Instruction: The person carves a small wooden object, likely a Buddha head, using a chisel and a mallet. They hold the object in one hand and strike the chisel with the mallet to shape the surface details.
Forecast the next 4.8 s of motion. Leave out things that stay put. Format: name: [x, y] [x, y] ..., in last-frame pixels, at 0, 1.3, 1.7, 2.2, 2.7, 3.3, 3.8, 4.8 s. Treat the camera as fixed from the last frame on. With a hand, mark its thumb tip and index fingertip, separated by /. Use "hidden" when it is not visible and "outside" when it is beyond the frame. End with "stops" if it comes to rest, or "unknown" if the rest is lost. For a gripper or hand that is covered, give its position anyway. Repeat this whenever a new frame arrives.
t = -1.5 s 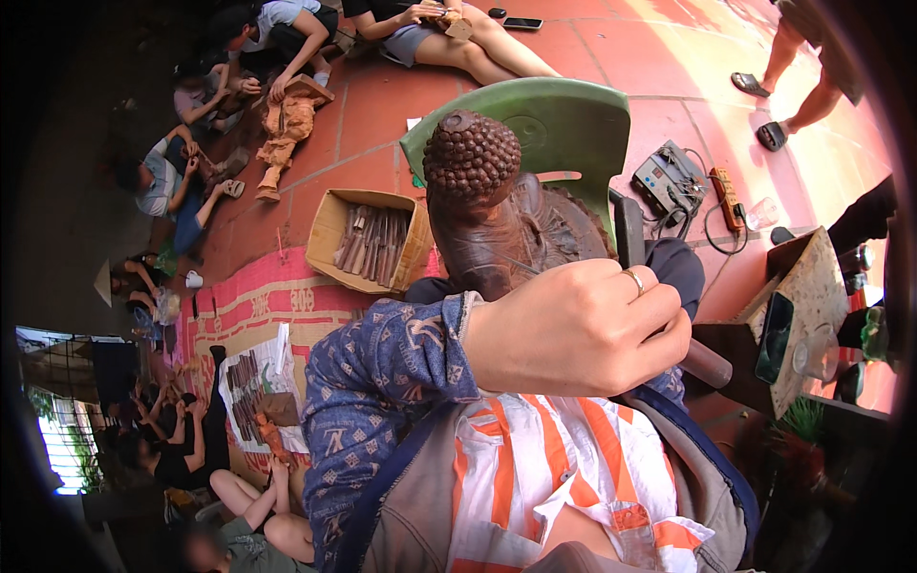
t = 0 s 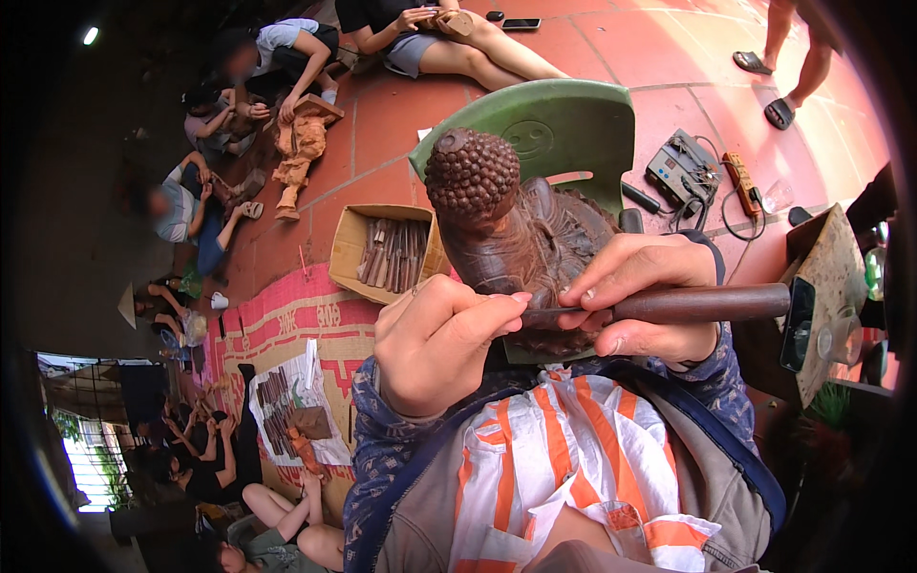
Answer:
dark wooden Buddha statue: [513, 241] [528, 249] [527, 248] [527, 253] [527, 252] [526, 250] [526, 253] [526, 246]
wood-handled chisel: [652, 305] [668, 154] [651, 178] [645, 204] [638, 219] [612, 190] [632, 209] [622, 224]
left hand: [507, 313]/[516, 296] [527, 219]/[466, 143] [527, 221]/[466, 142] [542, 210]/[468, 115] [535, 201]/[475, 130] [537, 196]/[468, 132] [549, 226]/[463, 119] [546, 200]/[470, 121]
right hand: [596, 354]/[590, 302] [628, 143]/[601, 156] [686, 153]/[613, 170] [669, 214]/[638, 216] [672, 206]/[607, 230] [647, 160]/[598, 210] [666, 216]/[622, 199] [624, 256]/[589, 249]

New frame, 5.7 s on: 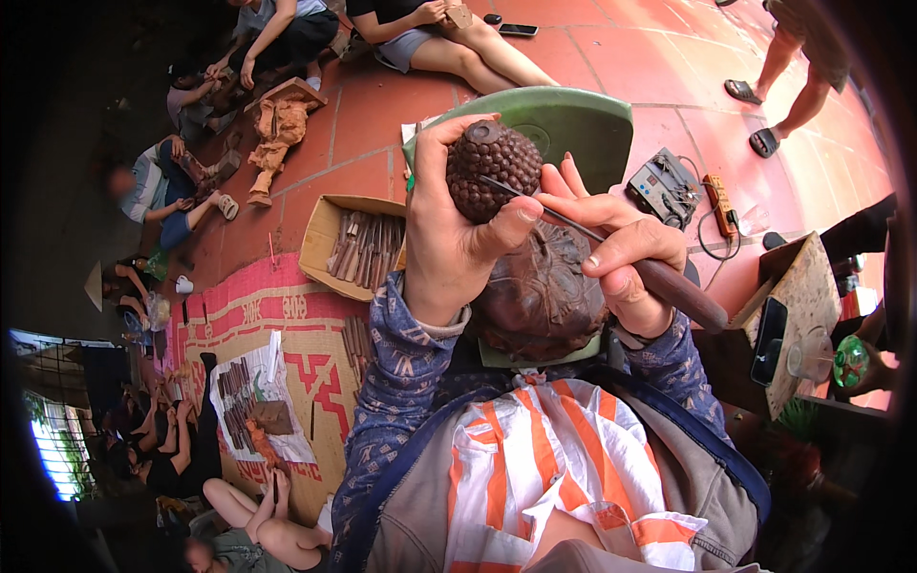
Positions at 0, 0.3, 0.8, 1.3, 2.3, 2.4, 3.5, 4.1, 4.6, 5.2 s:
dark wooden Buddha statue: [527, 249] [533, 252] [531, 248] [531, 250] [525, 257] [525, 257] [520, 264] [529, 260] [522, 259] [516, 268]
wood-handled chisel: [613, 248] [634, 238] [630, 229] [631, 240] [611, 285] [611, 284] [595, 311] [617, 291] [611, 293] [599, 294]
left hand: [560, 210]/[483, 119] [570, 210]/[487, 117] [566, 201]/[487, 122] [562, 206]/[485, 118] [551, 222]/[488, 116] [551, 223]/[489, 116] [544, 238]/[490, 117] [552, 237]/[492, 119] [552, 229]/[489, 116] [565, 258]/[486, 118]
right hand: [624, 290]/[588, 276] [653, 257]/[620, 258] [642, 249]/[610, 249] [646, 260]/[616, 260] [604, 326]/[587, 308] [602, 328]/[587, 309] [588, 358]/[577, 311] [601, 322]/[583, 298] [598, 325]/[584, 299] [581, 322]/[570, 298]

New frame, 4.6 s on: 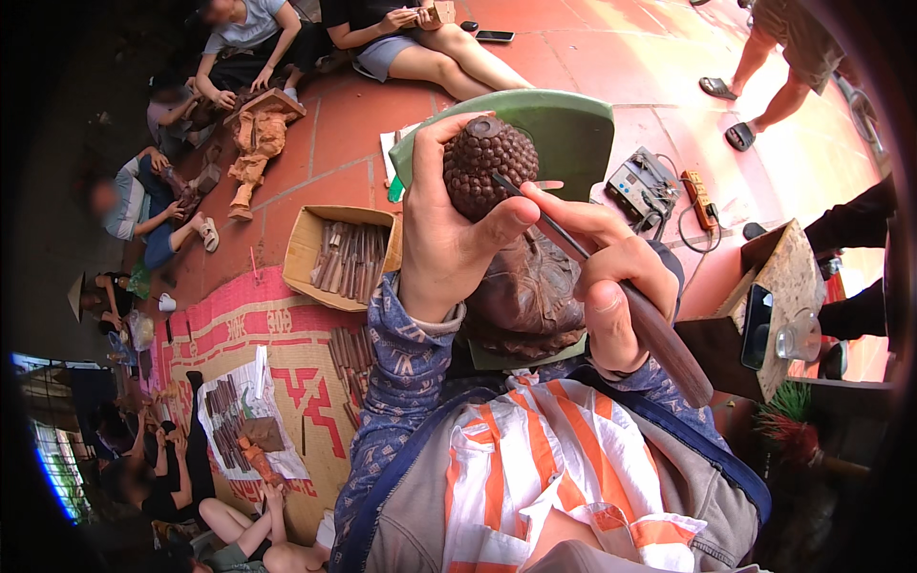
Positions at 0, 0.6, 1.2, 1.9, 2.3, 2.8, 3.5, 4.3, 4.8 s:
wood-handled chisel: [605, 275] [593, 277] [655, 261] [614, 261] [626, 251] [631, 240] [637, 261] [621, 277] [609, 262]
left hand: [546, 215]/[476, 114] [557, 245]/[473, 117] [510, 205]/[488, 123] [525, 212]/[487, 139] [541, 208]/[484, 131] [536, 210]/[493, 139] [528, 212]/[485, 139] [536, 203]/[495, 136] [537, 203]/[494, 137]
right hand: [596, 305]/[578, 284] [579, 304]/[564, 285] [659, 293]/[655, 245] [664, 305]/[579, 261] [650, 302]/[613, 276] [635, 274]/[615, 258] [608, 281]/[610, 273] [589, 330]/[598, 281] [573, 305]/[586, 267]

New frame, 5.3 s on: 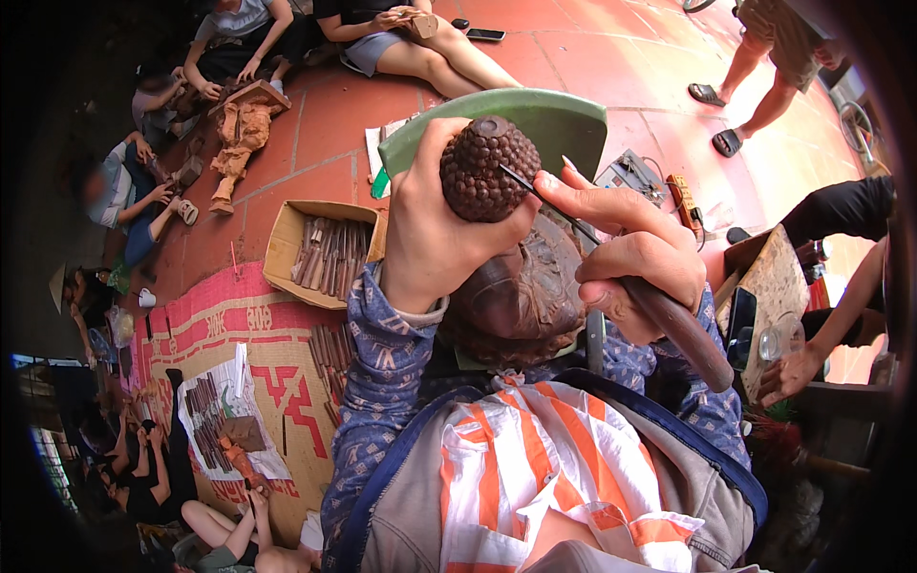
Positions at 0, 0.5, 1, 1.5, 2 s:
wood-handled chisel: [616, 268] [629, 253] [618, 279] [640, 260] [640, 259]
right hand: [576, 297]/[585, 267] [600, 282]/[603, 271] [593, 314]/[591, 285] [627, 285]/[606, 279] [628, 285]/[606, 272]

